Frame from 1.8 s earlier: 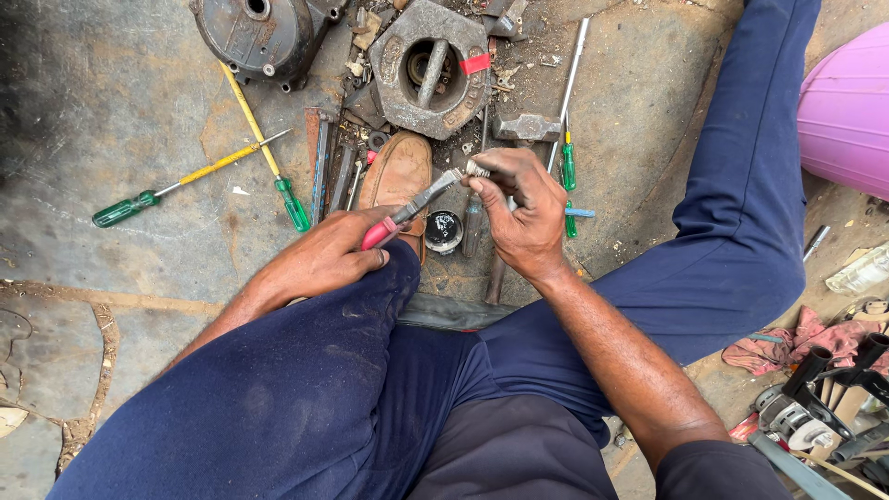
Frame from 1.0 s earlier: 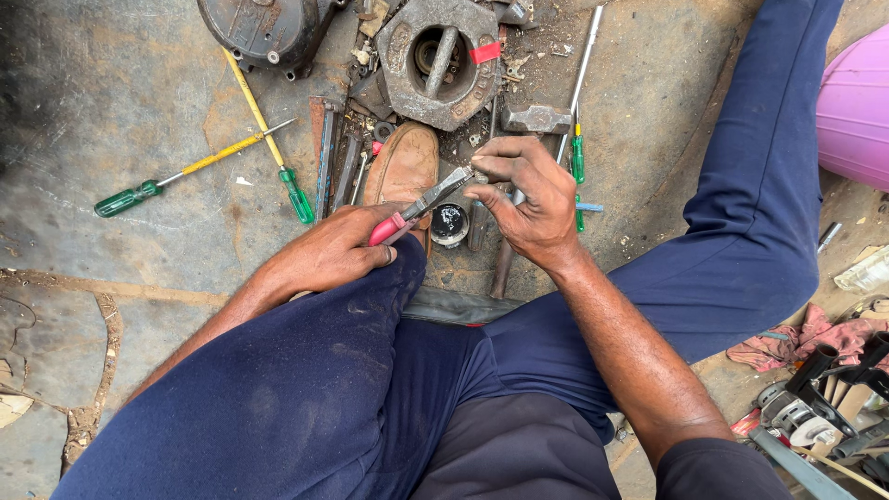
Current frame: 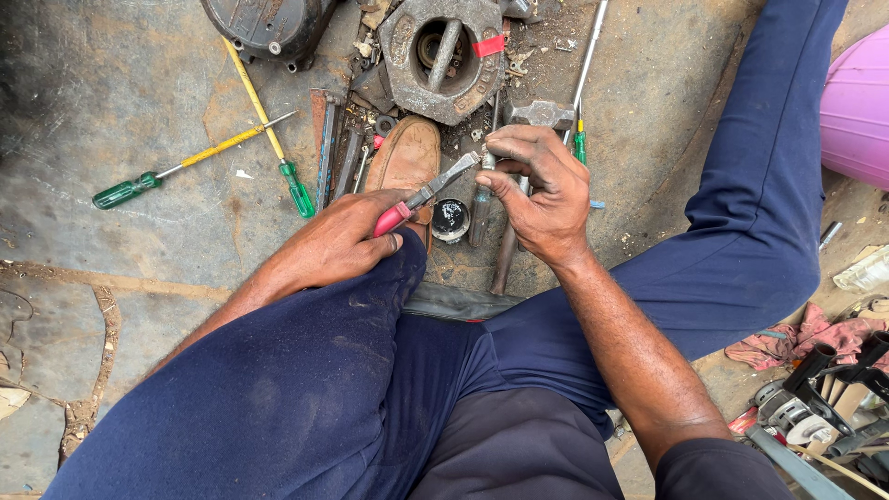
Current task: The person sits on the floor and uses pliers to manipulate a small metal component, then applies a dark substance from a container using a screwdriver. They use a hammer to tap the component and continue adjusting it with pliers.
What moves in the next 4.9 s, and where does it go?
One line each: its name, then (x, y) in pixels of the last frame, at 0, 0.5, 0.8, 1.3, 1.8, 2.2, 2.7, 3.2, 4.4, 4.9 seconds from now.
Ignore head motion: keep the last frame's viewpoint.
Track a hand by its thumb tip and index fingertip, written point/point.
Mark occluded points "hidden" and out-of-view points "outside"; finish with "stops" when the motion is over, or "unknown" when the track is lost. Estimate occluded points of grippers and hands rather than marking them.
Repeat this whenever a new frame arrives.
pink-handled combination pliers: (420, 197) (417, 190) (418, 193) (417, 193) (413, 197) (413, 200) (378, 163) (368, 133) (362, 94) (361, 97)
small threaded metal piece: (488, 161) (487, 159) (485, 158) (486, 162) (483, 165) (480, 163) (429, 125) (420, 94) stops
yellow-handled long-nose pliers: hidden hidden hidden hidden (512, 236) (512, 236) (512, 236) (512, 236) (504, 81) (451, 83)
left hand: (400, 243)/(408, 204) (392, 231)/(401, 193) (388, 232)/(396, 190) (387, 226)/(390, 195) (406, 229)/(385, 205) (406, 231)/(393, 208) (361, 190)/(348, 180) (357, 146)/(335, 127) (350, 104)/(322, 78) (343, 89)/(322, 70)
right hand: (478, 177)/(491, 144) (482, 172)/(489, 143) (481, 172)/(488, 145) (482, 171)/(489, 148) (472, 175)/(475, 150) (481, 161)/(473, 148) (519, 156)/(527, 131) (518, 209)/(565, 186) (499, 83)/(502, 65) (513, 98)/(502, 76)

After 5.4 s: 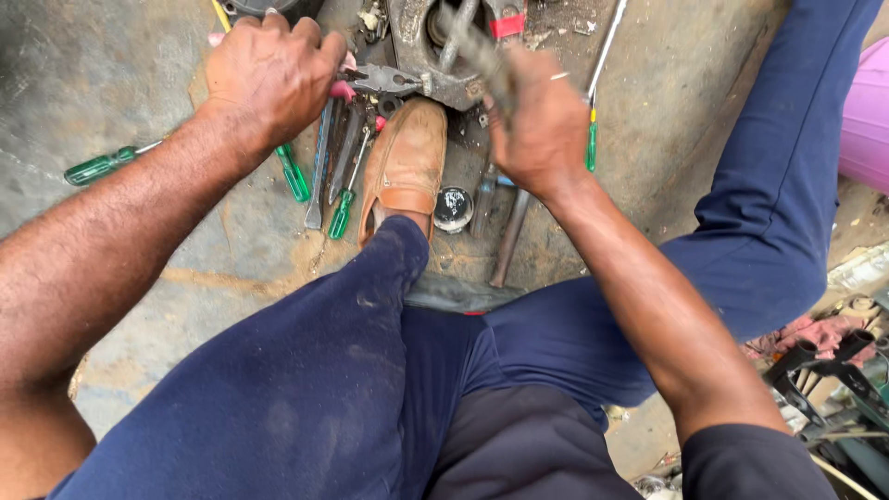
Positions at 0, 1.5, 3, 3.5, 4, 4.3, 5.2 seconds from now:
pink-handled combination pliers: (358, 79) (403, 141) (345, 122) (339, 132) (294, 70) (321, 112) (355, 145)
small threaded metal piece: (426, 83) (456, 80) hidden hidden (422, 105) (429, 142) (409, 149)
yellow-handled long-nose pliers: (482, 58) (545, 158) (475, 171) stops
left hand: (341, 84)/(318, 54) (404, 196)/(388, 165) (351, 169)/(348, 151) (349, 176)/(351, 160) (376, 122)/(355, 84) (408, 150)/(390, 124) (411, 163)/(387, 127)
right hand: (502, 106)/(507, 62) (505, 159)/(508, 134) (436, 85)/(448, 56) outside (426, 127)/(415, 75) (442, 151)/(426, 124) (421, 157)/(430, 139)

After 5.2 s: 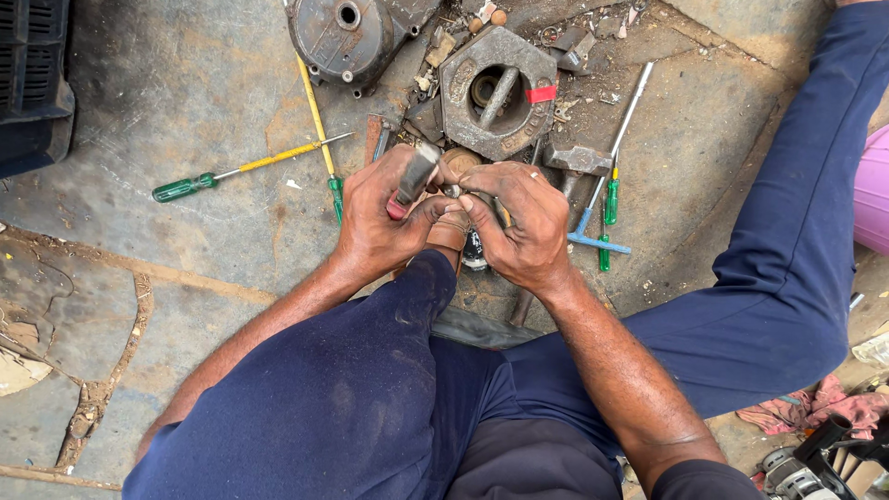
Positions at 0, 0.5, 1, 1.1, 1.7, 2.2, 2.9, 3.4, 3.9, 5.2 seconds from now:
pink-handled combination pliers: (410, 185) (374, 155) (379, 155) (379, 156) (391, 141) (392, 136) (393, 146) (396, 147) (404, 161) (411, 148)
small threaded metal piece: (453, 190) (454, 186) (460, 186) (460, 186) (462, 184) (460, 178) (467, 183) (461, 185) (464, 190) (470, 183)
left hand: (453, 202)/(437, 172) (449, 197)/(425, 180) (452, 198)/(424, 175) (453, 199)/(426, 173) (457, 199)/(436, 161) (444, 184)/(434, 164) (458, 196)/(437, 152) (462, 199)/(440, 155) (467, 203)/(442, 168) (457, 194)/(440, 160)
right hand: (462, 196)/(471, 183) (466, 199)/(474, 172) (467, 195)/(476, 176) (467, 195)/(476, 176) (473, 190)/(478, 173) (474, 189)/(478, 170) (476, 190)/(479, 173) (470, 195)/(477, 176) (473, 192)/(477, 179) (482, 188)/(481, 180)

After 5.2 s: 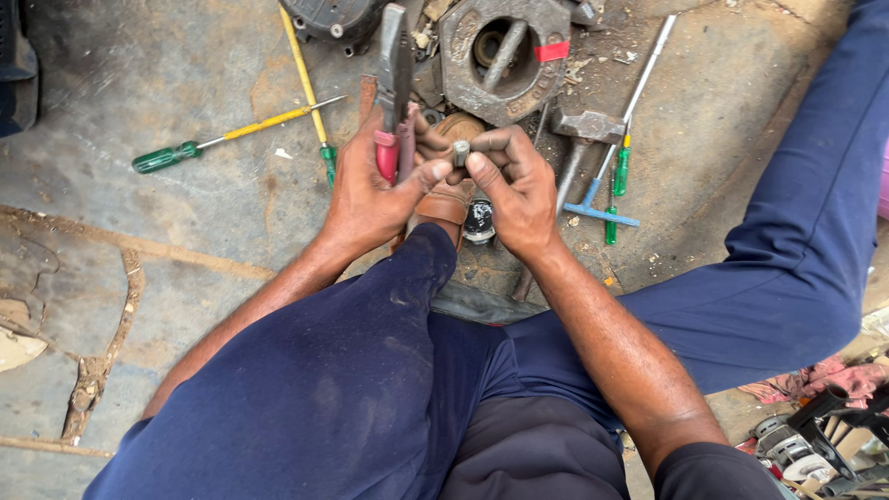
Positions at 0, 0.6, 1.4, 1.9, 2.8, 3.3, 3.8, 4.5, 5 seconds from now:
pink-handled combination pliers: (393, 114) (407, 124) (391, 130) (402, 157) (414, 159) (477, 164) (523, 186) (500, 206) (502, 207)
small threaded metal piece: (460, 153) (529, 144) hidden hidden hidden hidden hidden hidden hidden
round metal cap with black inside: (478, 221) (478, 221) (478, 221) (478, 221) (515, 168) (503, 113) (494, 115) (487, 129) (499, 125)
yellow-handled long-nose pliers: (503, 172) (503, 172) (503, 172) (509, 205) (552, 213) stops
left hand: (446, 165)/(426, 127) (433, 177)/(417, 156) (403, 174)/(399, 147) (404, 194)/(394, 167) (415, 192)/(407, 158) (467, 222)/(465, 132) (481, 119)/(464, 63) (484, 118)/(479, 89) (485, 124)/(510, 98)
right hand: (474, 157)/(472, 149) (541, 146)/(528, 128) (579, 144)/(606, 105) (506, 238)/(528, 217) (533, 162)/(544, 164) (470, 192)/(473, 166) (501, 231)/(488, 184) (492, 266)/(471, 220) (495, 272)/(468, 225)

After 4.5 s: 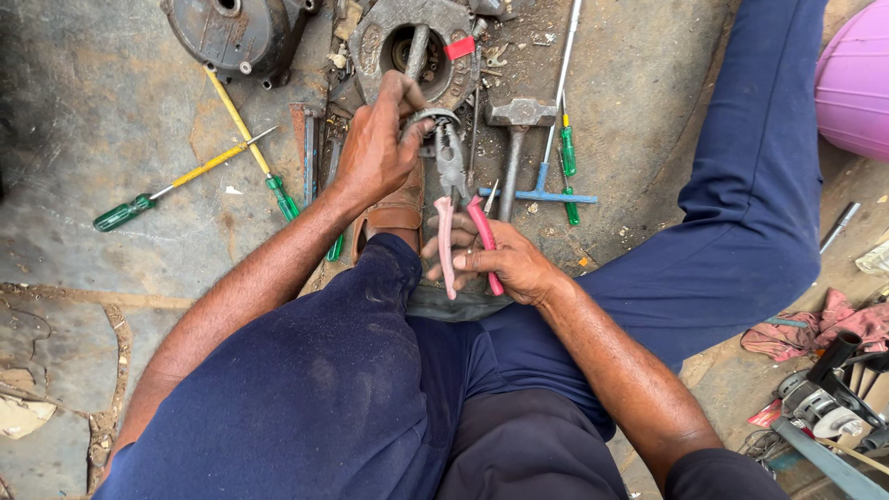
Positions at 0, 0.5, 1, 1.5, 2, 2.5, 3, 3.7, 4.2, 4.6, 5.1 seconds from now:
pink-handled combination pliers: (457, 201) (457, 202) (468, 203) (458, 219) (454, 219) (453, 204) (448, 205) (449, 209) (457, 210) (475, 215) (475, 221)
round metal cap with black inside: (432, 131) (440, 125) (440, 127) (423, 138) (420, 142) (418, 140) (414, 130) (411, 128) (413, 135) (417, 157) (417, 161)
left hand: (427, 121)/(417, 94) (427, 126)/(444, 98) (419, 132)/(448, 80) (418, 114)/(454, 136) (413, 118)/(447, 139) (404, 117)/(442, 109) (413, 135)/(418, 89) (412, 139)/(416, 85) (405, 142)/(429, 98) (403, 143)/(451, 133) (409, 145)/(448, 144)
right hand: (457, 260)/(434, 219) (458, 264)/(430, 225) (478, 253)/(444, 238) (473, 268)/(443, 267) (457, 270)/(441, 267) (451, 262)/(441, 227) (442, 263)/(434, 241) (444, 273)/(439, 249) (461, 268)/(460, 249) (484, 265)/(476, 239) (487, 271)/(478, 237)

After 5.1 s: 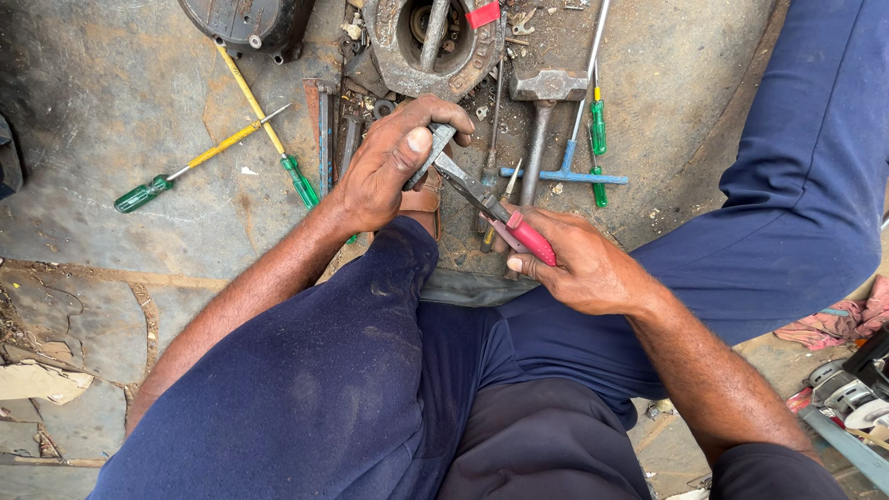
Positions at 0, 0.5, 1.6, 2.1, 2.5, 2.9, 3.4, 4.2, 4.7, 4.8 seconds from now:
pink-handled combination pliers: (495, 212) (498, 218) (492, 226) (477, 247) (480, 250) (485, 238) stops
left hand: (420, 138)/(465, 130) (427, 143)/(466, 130) (398, 107)/(464, 124) (403, 113)/(462, 117) (421, 129)/(478, 131) (427, 122)/(469, 121) (433, 116)/(467, 122) stops
right hand: (506, 268)/(498, 230) (511, 271)/(499, 260) (496, 274)/(492, 262) (485, 300)/(474, 290) (487, 306)/(478, 302) (497, 284)/(497, 256) (498, 280)/(497, 257) (493, 281)/(499, 273) (495, 285)/(491, 253) (494, 285)/(487, 248)

